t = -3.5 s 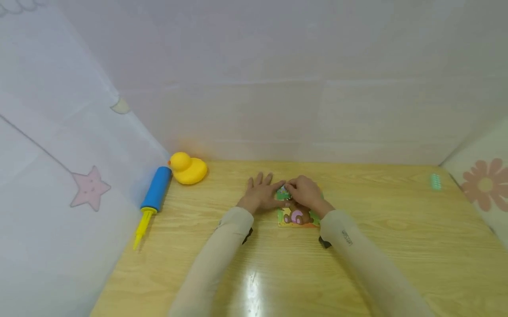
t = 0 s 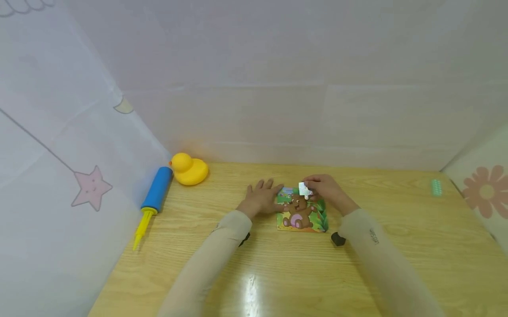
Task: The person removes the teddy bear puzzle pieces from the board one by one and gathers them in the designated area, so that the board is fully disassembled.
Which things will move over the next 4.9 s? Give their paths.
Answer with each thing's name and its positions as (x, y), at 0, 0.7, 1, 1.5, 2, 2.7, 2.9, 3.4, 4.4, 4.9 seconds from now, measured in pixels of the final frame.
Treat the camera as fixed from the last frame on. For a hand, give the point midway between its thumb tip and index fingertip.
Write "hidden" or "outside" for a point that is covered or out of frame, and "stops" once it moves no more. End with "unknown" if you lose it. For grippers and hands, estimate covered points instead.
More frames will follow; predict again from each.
blue and green corner puzzle piece: (305, 189) (331, 186) (343, 186) (350, 191) (347, 195) stops
right hand: (297, 182) (324, 179) (336, 179) (343, 182) (342, 185) (348, 180) (347, 180) (339, 179) (304, 189) (301, 192)

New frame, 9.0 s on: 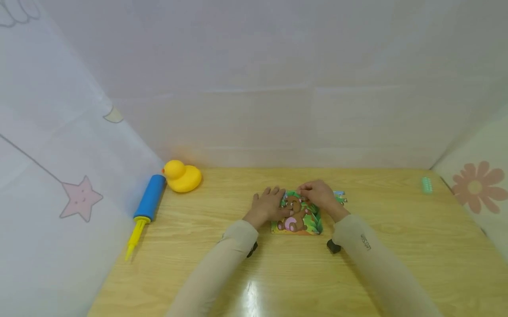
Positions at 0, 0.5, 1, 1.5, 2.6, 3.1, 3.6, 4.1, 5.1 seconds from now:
brown bear head puzzle piece: (293, 198) (295, 197) (306, 193) (327, 187) (362, 193) stops
right hand: (291, 191) (292, 189) (303, 184) (324, 179) (358, 186) (361, 187) (362, 188) (364, 188) (365, 185)

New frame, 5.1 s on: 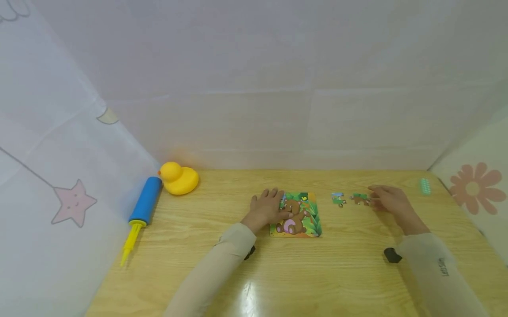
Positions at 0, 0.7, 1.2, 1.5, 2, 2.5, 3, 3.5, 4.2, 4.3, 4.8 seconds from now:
left hand: (281, 202) (289, 204) (294, 205) (292, 202) stops
right hand: (364, 187) (327, 188) (305, 194) stops

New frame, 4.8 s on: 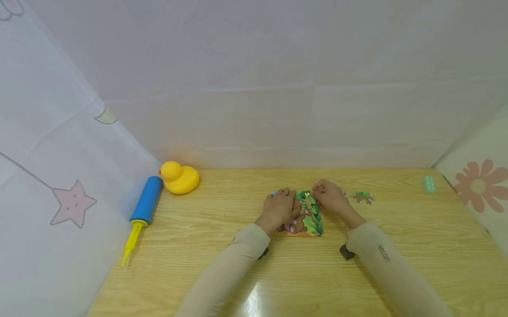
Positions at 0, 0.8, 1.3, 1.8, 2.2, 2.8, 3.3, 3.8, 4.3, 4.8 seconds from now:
green and orange corner puzzle piece: (309, 197) (323, 190) (349, 187) (374, 188) (386, 190) (390, 196) stops
left hand: (294, 200) (294, 201) (298, 201) (300, 203) (299, 204) (293, 214) (290, 216) (289, 216) (281, 212) (277, 209)
right hand: (305, 193) (319, 183) (345, 181) (372, 182) (383, 185) (384, 189) (393, 190) unknown

